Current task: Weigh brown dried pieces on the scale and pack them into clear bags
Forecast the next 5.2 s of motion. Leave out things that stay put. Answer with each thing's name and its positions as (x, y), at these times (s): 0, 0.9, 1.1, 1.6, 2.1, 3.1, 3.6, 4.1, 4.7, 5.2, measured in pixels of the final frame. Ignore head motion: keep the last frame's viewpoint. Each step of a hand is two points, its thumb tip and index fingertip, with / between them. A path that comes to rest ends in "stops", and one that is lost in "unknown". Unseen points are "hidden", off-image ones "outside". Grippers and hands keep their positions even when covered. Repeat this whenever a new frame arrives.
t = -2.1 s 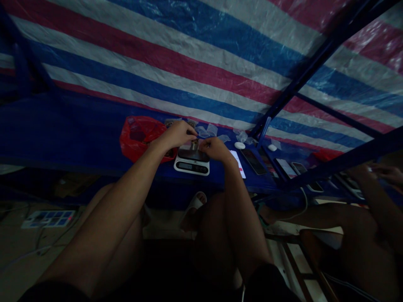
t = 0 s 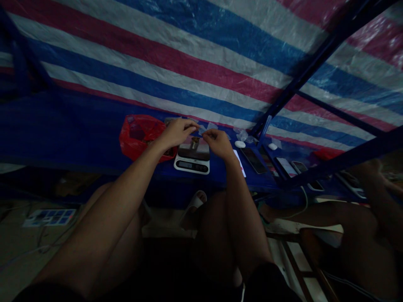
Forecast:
small clear plastic bag: (203, 130) (203, 130) (203, 130) (203, 130) (203, 130) (203, 130) (203, 130) (204, 130) (190, 113) (179, 120)
left hand: (195, 129)/(200, 129) (194, 129)/(195, 130) (196, 133)/(197, 133) (195, 134)/(196, 135) (192, 134)/(192, 136) (197, 136)/(199, 136) (199, 135)/(201, 137) (184, 124)/(188, 126) (192, 131)/(193, 103) (184, 127)/(185, 110)
right hand: (203, 136)/(200, 138) (196, 145)/(192, 145) (194, 146)/(191, 145) (196, 147)/(194, 148) (198, 151)/(196, 151) (203, 138)/(201, 143) (208, 133)/(206, 138) (213, 140)/(205, 135) (201, 127)/(193, 113) (186, 126)/(182, 123)

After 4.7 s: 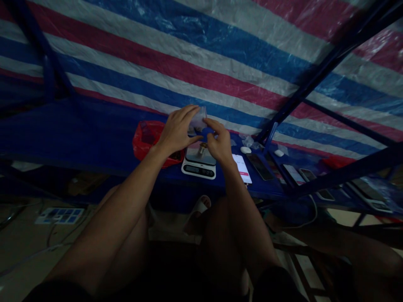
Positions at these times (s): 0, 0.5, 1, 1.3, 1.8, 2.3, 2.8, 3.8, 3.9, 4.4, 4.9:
small clear plastic bag: (198, 120) (189, 126) (191, 132) (190, 140) (193, 145) (193, 145) (197, 138) (202, 135) (202, 134) (197, 135) (194, 134)
portion of brown dried pieces: (201, 150) (201, 150) (201, 150) (203, 149) (202, 147) (199, 147) (196, 139) (197, 136) (197, 136) stops
left hand: (200, 137)/(202, 111) (193, 133)/(194, 117) (200, 139)/(198, 131) (196, 149)/(194, 138) (197, 152)/(195, 142) (198, 154)/(195, 146) (203, 148)/(197, 144) (204, 142)/(203, 133) (205, 141)/(203, 133) (202, 140)/(198, 131) (199, 143)/(196, 130)
right hand: (209, 133)/(201, 119) (195, 132)/(191, 129) (199, 135)/(197, 132) (205, 150)/(206, 142) (202, 150)/(201, 144) (199, 150)/(198, 141) (200, 140)/(198, 134) (203, 140)/(202, 125) (204, 139)/(205, 122) (205, 149)/(203, 139) (195, 138)/(195, 137)

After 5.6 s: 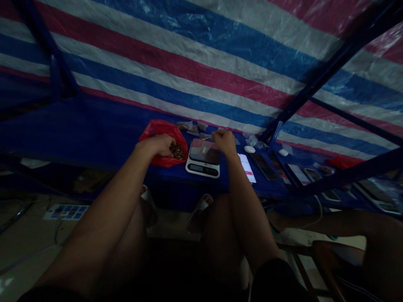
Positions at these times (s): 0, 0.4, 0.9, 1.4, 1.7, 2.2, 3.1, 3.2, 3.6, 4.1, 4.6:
portion of brown dried pieces: (173, 148) (174, 145) (186, 136) (206, 135) (207, 136) (205, 136) (205, 150) stops
left hand: (171, 157)/(175, 151) (170, 148)/(174, 150) (188, 141)/(191, 141) (213, 140)/(214, 136) (212, 141)/(214, 137) (209, 141)/(213, 137) (204, 143)/(214, 140) (204, 143)/(214, 141) (200, 138)/(207, 136) (200, 137)/(203, 136) (187, 134)/(190, 134)
right hand: (212, 133)/(211, 135) (214, 133)/(211, 137) (214, 133)/(213, 139) (216, 135)/(213, 139) (215, 136)/(213, 140) (214, 137)/(211, 140) (214, 139)/(211, 139) (214, 139)/(211, 139) (208, 141)/(205, 141) (205, 144)/(202, 146) (208, 142)/(207, 145)

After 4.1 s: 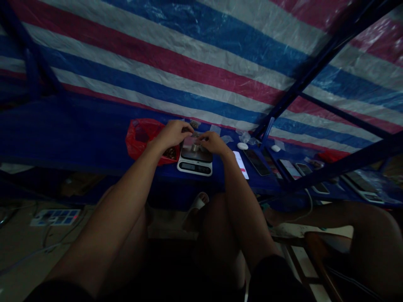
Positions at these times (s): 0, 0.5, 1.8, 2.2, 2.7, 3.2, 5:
left hand: (191, 135)/(195, 134) (178, 132)/(181, 132) (195, 138)/(202, 136) (198, 141)/(202, 140) (196, 141)/(200, 144) (198, 137)/(205, 137) (166, 153)/(169, 154)
right hand: (197, 142)/(195, 144) (200, 140)/(198, 142) (202, 135)/(200, 138) (204, 136)/(201, 138) (204, 136)/(201, 138) (205, 136)/(204, 139) (177, 146)/(178, 145)

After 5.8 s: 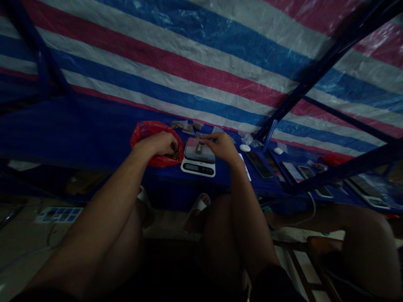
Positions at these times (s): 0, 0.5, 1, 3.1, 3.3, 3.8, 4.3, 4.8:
left hand: (172, 154)/(176, 155) (191, 139)/(196, 137) (201, 141)/(204, 141) (184, 141)/(184, 142) unknown
right hand: (205, 141)/(200, 141) (207, 133)/(203, 134) (207, 139)/(204, 138) (211, 140)/(204, 139) stops

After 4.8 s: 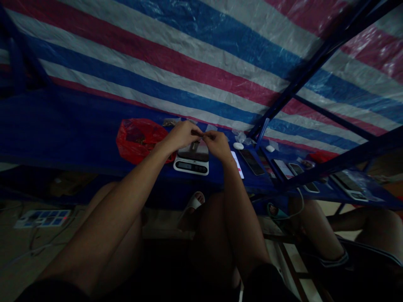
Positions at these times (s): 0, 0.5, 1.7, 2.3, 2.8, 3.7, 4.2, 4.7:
left hand: (199, 139)/(205, 136) (198, 139)/(202, 138) (199, 134)/(203, 134) (197, 133)/(202, 128) (199, 136)/(203, 131) (194, 140)/(204, 130) (192, 133)/(197, 123) (179, 123)/(185, 115)

